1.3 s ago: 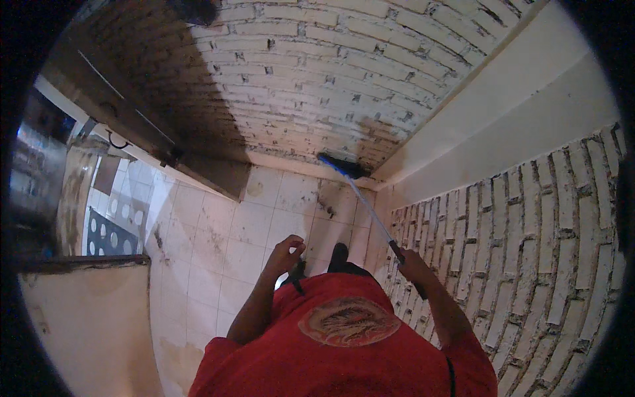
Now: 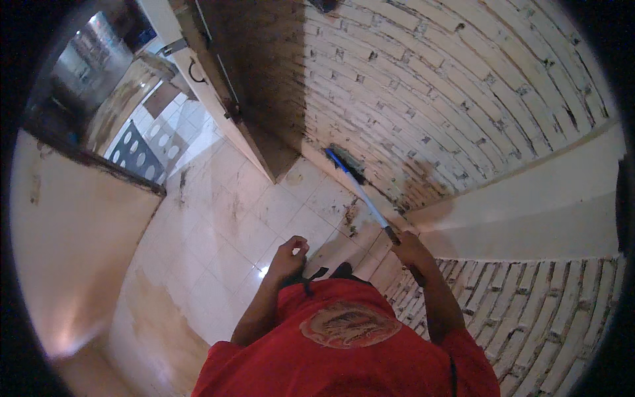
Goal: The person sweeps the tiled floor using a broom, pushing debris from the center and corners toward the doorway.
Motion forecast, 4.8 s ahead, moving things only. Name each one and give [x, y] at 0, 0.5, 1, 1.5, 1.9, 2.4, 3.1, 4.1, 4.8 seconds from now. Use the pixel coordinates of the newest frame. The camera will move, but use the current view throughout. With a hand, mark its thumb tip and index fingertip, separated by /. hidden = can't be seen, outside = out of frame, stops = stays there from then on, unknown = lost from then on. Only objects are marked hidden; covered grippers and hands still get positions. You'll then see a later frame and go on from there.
blue broom with black bristles: [368, 202] [355, 195] [318, 176] [300, 149] [326, 192] [331, 179] [324, 196] [257, 160] [248, 118]
beige door with dark handles: [213, 89] [213, 89] [213, 89] [213, 89] [213, 89] [210, 85] [174, 100] [100, 97] [119, 52]
left hand: [304, 249]/[302, 244] [290, 267]/[288, 262] [257, 249]/[256, 246] [244, 260]/[242, 258] [260, 242]/[258, 239] [215, 76]/[180, 79] [172, 98]/[160, 94] [139, 141]/[138, 141] [195, 130]/[191, 124]
right hand: [389, 246]/[396, 242] [384, 228]/[387, 224] [346, 204]/[356, 203] [319, 169]/[325, 170] [357, 233]/[359, 226] [357, 219]/[358, 214] [363, 242]/[362, 238] [287, 194]/[291, 199] [263, 134]/[264, 135]

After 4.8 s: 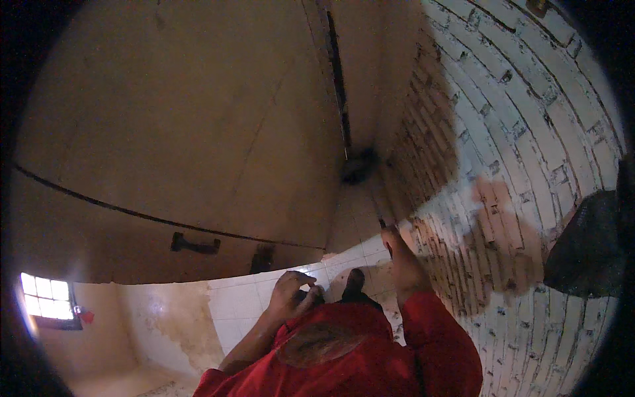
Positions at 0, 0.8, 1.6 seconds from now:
blue broom with black bristles: [375, 203] [358, 208] [368, 252]
left hand: [313, 290]/[311, 282] [325, 276]/[324, 269] [316, 274]/[316, 270]
right hand: [381, 234]/[382, 236] [368, 229]/[370, 233] [386, 302]/[387, 301]

